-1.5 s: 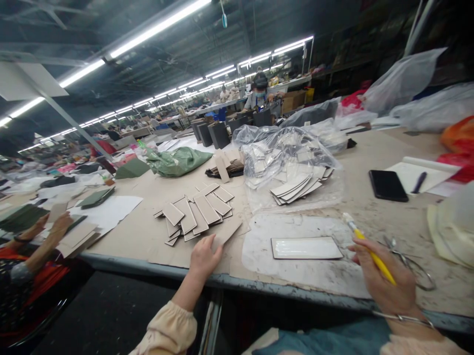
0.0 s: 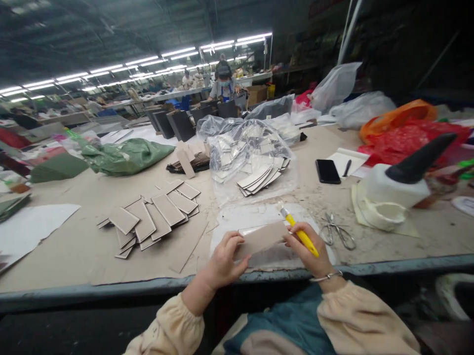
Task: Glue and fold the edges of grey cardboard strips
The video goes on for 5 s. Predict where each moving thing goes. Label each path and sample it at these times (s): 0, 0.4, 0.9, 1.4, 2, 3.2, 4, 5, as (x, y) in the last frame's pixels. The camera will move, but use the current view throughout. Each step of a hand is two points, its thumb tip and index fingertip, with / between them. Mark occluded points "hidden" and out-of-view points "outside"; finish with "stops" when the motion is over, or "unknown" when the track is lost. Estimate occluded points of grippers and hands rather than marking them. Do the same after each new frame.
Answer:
yellow-handled glue brush: (299, 232) (313, 228) (302, 228) (298, 228) stops
grey cardboard strip: (261, 240) (274, 228) (267, 232) stops
left hand: (247, 257)/(246, 242) (234, 243)/(240, 239) (237, 250)/(246, 246) stops
right hand: (286, 236)/(291, 233) (297, 225)/(305, 227) (289, 228)/(295, 228) (287, 227)/(292, 230) (287, 228)/(292, 230) (289, 227)/(291, 230) stops

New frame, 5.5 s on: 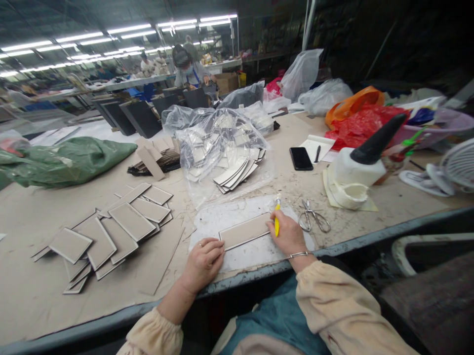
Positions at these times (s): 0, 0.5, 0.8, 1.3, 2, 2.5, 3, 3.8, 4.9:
yellow-handled glue brush: (277, 219) (277, 219) (264, 227) (261, 229) (285, 214) (286, 219) (282, 224) stops
grey cardboard strip: (245, 233) (245, 232) (242, 234) (244, 232) (250, 234) (249, 236) (260, 235) (256, 229) (235, 245)
white panel with dark edges: (245, 234) (245, 234) (245, 234) (245, 234) (252, 236) (252, 237) (263, 236) (258, 230) (235, 247)
left hand: (222, 254)/(227, 253) (222, 254)/(227, 253) (222, 254)/(227, 253) (223, 253)/(227, 254) (243, 241)/(240, 228) (247, 234)/(243, 242) (256, 231)/(258, 233) (253, 220)/(254, 220) (233, 232)/(233, 240)
right hand: (271, 222)/(271, 220) (271, 223)/(272, 220) (259, 231)/(257, 230) (252, 243)/(254, 232) (273, 218)/(274, 213) (273, 218)/(276, 217) (269, 222)/(273, 225) (265, 224)/(268, 223) (270, 223)/(274, 221)

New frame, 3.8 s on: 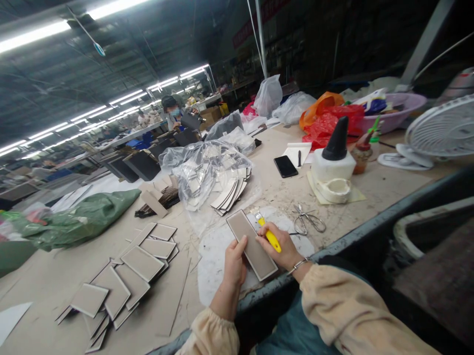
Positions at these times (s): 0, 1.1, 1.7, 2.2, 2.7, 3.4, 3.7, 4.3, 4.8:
yellow-handled glue brush: (269, 234) (269, 237) (340, 222) (369, 202) (355, 204) (345, 195) (345, 200) stops
grey cardboard strip: (252, 245) (236, 264) (249, 245) (256, 233) (253, 235) (251, 223) (248, 222) stops
white panel with dark edges: (252, 245) (234, 266) (248, 246) (253, 233) (251, 235) (248, 224) (245, 223) stops
left hand: (246, 236)/(250, 235) (230, 252)/(234, 260) (242, 241)/(243, 234) (255, 230)/(254, 221) (253, 229)/(253, 222) (249, 224)/(246, 218) (247, 223)/(244, 217) (245, 221)/(244, 218) (242, 221)/(243, 218)
right hand: (259, 238)/(262, 236) (263, 235)/(267, 233) (325, 217)/(324, 219) (366, 198)/(368, 200) (351, 198)/(354, 200) (340, 190)/(347, 191) (340, 202)/(350, 192) (314, 224)/(320, 224) (306, 225)/(305, 216)

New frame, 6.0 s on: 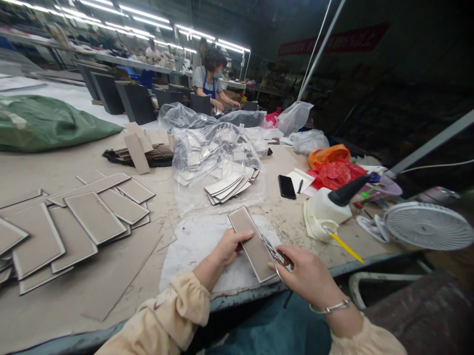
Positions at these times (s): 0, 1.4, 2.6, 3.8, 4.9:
grey cardboard strip: (253, 244) (257, 247) (257, 247) (259, 249) (261, 252)
white panel with dark edges: (253, 244) (257, 247) (257, 247) (259, 249) (261, 252)
left hand: (254, 234)/(254, 230) (257, 239)/(259, 233) (257, 239)/(260, 236) (261, 243)/(263, 234) (263, 246)/(265, 238)

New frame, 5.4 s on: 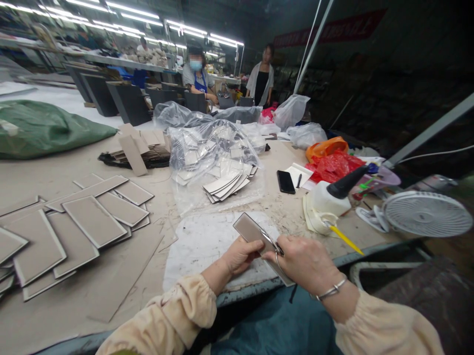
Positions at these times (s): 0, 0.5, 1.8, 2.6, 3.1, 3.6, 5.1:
grey cardboard strip: (263, 248) (263, 248) (256, 249) (257, 244) (251, 249) (247, 256) (100, 201)
white panel with dark edges: (263, 248) (263, 248) (256, 249) (257, 244) (251, 249) (247, 256) (100, 201)
metal scissors: (270, 243) (272, 244) (296, 239) (302, 244) (302, 244) (302, 244) (298, 234)
left hand: (264, 243)/(267, 234) (265, 244)/(268, 235) (259, 234)/(259, 233) (273, 256)/(271, 245) unknown
right hand: (268, 253)/(283, 250) (270, 256)/(285, 251) (301, 240)/(301, 238) (272, 242)/(268, 252) (263, 249)/(265, 260) (259, 259)/(261, 270) (297, 243)/(300, 239)

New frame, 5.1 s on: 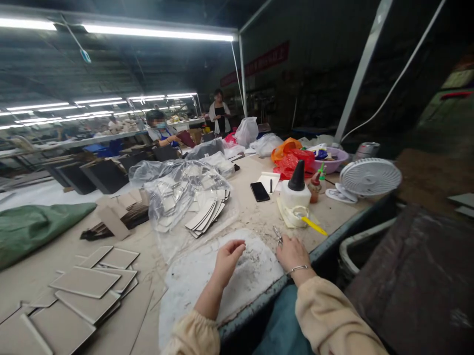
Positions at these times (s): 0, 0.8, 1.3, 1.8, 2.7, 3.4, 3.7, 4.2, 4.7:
yellow-handled glue brush: (312, 224) (312, 224) (312, 224) (312, 224) (312, 224) (312, 224) (312, 224) (313, 222) (308, 212)
metal scissors: (279, 238) (251, 256) (251, 265) (253, 262) (248, 258) (260, 249) (275, 237) (278, 240) (278, 240)
left hand: (246, 247)/(245, 245) (242, 249)/(247, 245) (241, 249)/(246, 252) (225, 239)/(229, 242) (239, 248)/(236, 255) (228, 239)/(230, 250) (232, 239)/(234, 251) (206, 226)/(206, 227) (193, 222)/(190, 225)
right hand: (281, 247)/(283, 242) (249, 254)/(247, 256) (250, 254)/(245, 268) (247, 262)/(244, 265) (256, 262)/(249, 250) (267, 257)/(264, 247) (278, 241)/(279, 237) (308, 223)/(321, 219) (299, 209)/(304, 213)

